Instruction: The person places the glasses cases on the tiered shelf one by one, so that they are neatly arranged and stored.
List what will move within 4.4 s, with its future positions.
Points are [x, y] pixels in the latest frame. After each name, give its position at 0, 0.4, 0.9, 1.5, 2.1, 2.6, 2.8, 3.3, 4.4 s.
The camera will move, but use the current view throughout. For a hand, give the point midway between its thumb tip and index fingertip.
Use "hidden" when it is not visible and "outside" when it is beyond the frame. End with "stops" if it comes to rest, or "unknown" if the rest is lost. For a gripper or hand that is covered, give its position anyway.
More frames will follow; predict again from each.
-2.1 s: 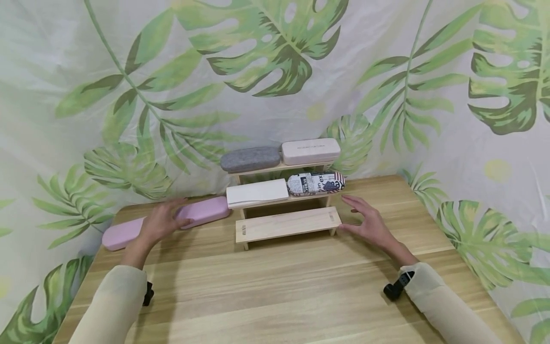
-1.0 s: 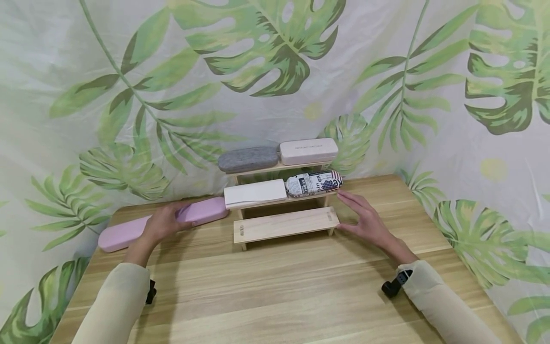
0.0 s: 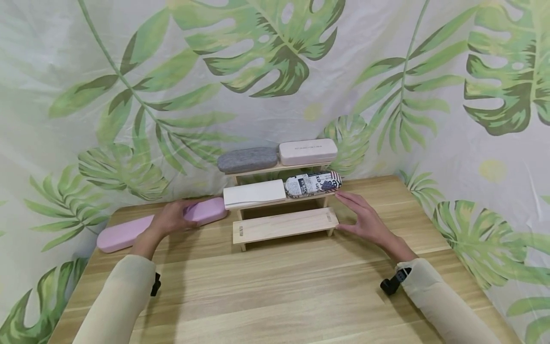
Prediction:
pink glasses case: [199, 213] [198, 216] [198, 218] [192, 223] [188, 228] [197, 233] [205, 234] [231, 236] [267, 228]
left hand: [192, 212] [190, 215] [190, 218] [182, 223] [177, 230] [184, 235] [191, 236] [217, 237] [253, 230]

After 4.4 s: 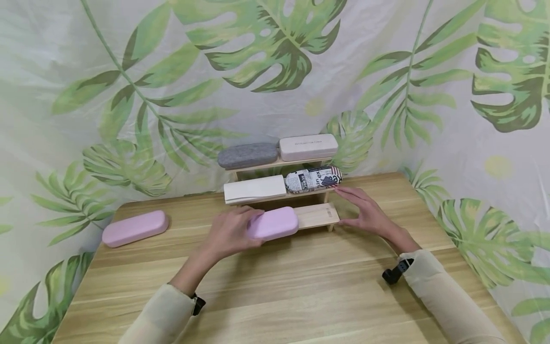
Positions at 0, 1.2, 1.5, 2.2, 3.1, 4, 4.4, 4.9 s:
pink glasses case: [268, 225] [292, 221] [297, 220] [307, 216] [315, 213] stops
left hand: [254, 226] [279, 221] [284, 219] [295, 215] [301, 212] [302, 212] [299, 212] [281, 217]

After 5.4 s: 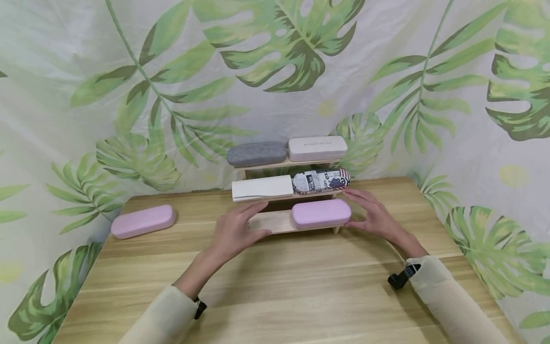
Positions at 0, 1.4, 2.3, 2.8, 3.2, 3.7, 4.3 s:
left hand: [260, 217] [186, 208] [164, 212] [159, 212] [154, 215] [153, 219] [154, 223]

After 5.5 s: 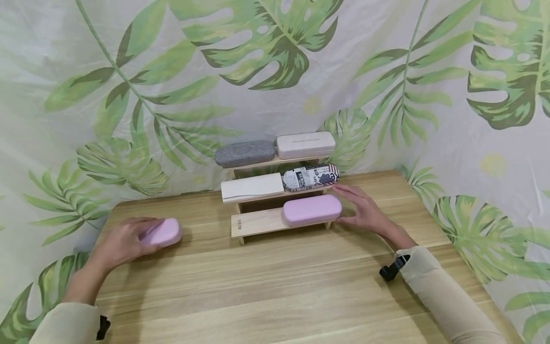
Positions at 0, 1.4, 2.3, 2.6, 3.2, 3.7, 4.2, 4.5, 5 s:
pink glasses case: [150, 237] [183, 235] [211, 231] [219, 230] [235, 226] [244, 223] [252, 221] stops
left hand: [155, 233] [187, 232] [215, 230] [223, 229] [238, 225] [248, 222] [254, 220] stops

